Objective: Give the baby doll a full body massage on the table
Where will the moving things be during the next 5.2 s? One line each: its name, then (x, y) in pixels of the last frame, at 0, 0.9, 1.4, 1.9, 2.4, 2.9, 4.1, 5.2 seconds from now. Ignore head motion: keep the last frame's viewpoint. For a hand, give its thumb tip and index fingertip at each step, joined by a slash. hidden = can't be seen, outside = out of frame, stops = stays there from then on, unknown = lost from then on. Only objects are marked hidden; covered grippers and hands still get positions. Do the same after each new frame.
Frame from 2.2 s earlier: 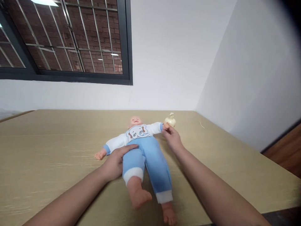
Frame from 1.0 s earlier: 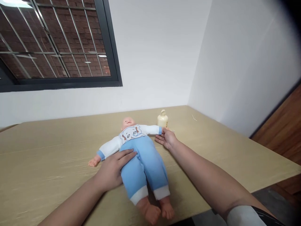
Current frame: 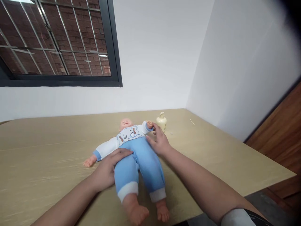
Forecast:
baby doll in blue and white outfit: (132, 143) (132, 142) (132, 143) (132, 142) (129, 142) (126, 142) (124, 151) (126, 154)
left hand: (127, 167)/(134, 153) (125, 161)/(132, 149) (129, 162)/(133, 152) (126, 168)/(132, 159) (118, 162)/(123, 154) (113, 166)/(120, 155) (100, 145)/(99, 142) (117, 148)/(116, 138)
right hand: (148, 136)/(151, 123) (146, 137)/(148, 124) (137, 152)/(135, 134) (154, 137)/(156, 133) (143, 161)/(140, 142) (137, 176)/(125, 166) (140, 207)/(122, 202) unknown

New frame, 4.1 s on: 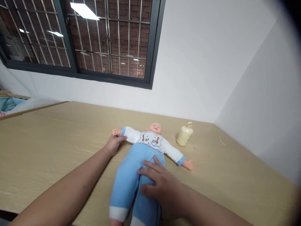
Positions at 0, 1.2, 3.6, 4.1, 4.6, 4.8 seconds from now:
baby doll in blue and white outfit: (148, 149) (148, 153) (151, 158) (152, 151) (153, 152) (151, 156)
left hand: (128, 136)/(127, 133) (142, 144)/(142, 135) (144, 145)/(134, 130) unknown

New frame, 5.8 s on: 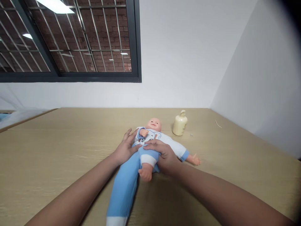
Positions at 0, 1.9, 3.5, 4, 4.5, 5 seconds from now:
left hand: (141, 144)/(139, 130) (141, 143)/(133, 129) (141, 142)/(134, 129) (140, 142)/(128, 131) unknown
right hand: (152, 153)/(143, 149) (153, 169)/(139, 163) (151, 182)/(136, 176) (142, 213)/(128, 208) (152, 154)/(140, 152) (148, 178)/(135, 160)

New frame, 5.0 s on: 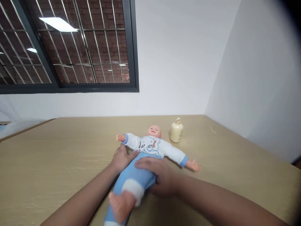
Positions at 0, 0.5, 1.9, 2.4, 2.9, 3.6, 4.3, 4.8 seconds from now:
baby doll in blue and white outfit: (146, 156) (146, 155) (127, 159) (137, 152) (142, 149) (141, 152) (145, 164) (146, 161)
left hand: (137, 150)/(128, 144) (135, 151)/(132, 155) (126, 146)/(133, 144) unknown
right hand: (147, 187)/(134, 168) (151, 156)/(157, 162) (151, 160)/(145, 161) (156, 152)/(148, 147) (153, 147)/(152, 144) (151, 156)/(151, 148) (148, 166)/(152, 170) (147, 165)/(147, 162)

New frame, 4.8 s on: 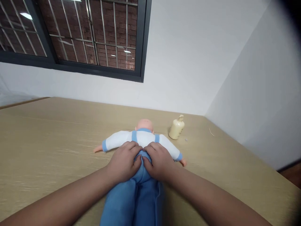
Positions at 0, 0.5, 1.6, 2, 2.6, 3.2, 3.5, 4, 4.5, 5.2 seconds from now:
baby doll in blue and white outfit: (142, 153) (142, 153) (143, 156) (143, 157) (143, 157) (143, 156) (143, 157) (143, 159) (143, 160) (141, 160)
left hand: (139, 155)/(143, 152) (139, 153)/(143, 152) (141, 152)/(143, 145) (142, 151)/(143, 149) (142, 151)/(144, 143) (141, 152)/(143, 138) (142, 151)/(143, 142) (142, 151)/(142, 137) (143, 151)/(144, 142) (136, 149)/(124, 162)
right hand: (144, 158)/(144, 154) (146, 154)/(145, 153) (148, 152)/(143, 146) (145, 149)/(145, 150) (147, 149)/(143, 143) (149, 147)/(146, 139) (148, 146)/(145, 143) (148, 146)/(146, 138) (147, 147)/(146, 146) (144, 166)/(151, 165)

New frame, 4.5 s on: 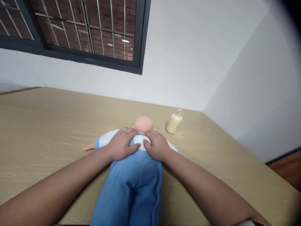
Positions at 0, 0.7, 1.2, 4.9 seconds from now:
baby doll in blue and white outfit: (141, 153) (138, 152) (139, 143) (167, 198)
left hand: (140, 144)/(142, 136) (134, 142)/(122, 154) (131, 137)/(126, 145) (153, 199)/(164, 183)
right hand: (145, 140)/(144, 139) (142, 159)/(149, 157) (144, 148)/(150, 143) (140, 161)/(134, 156)

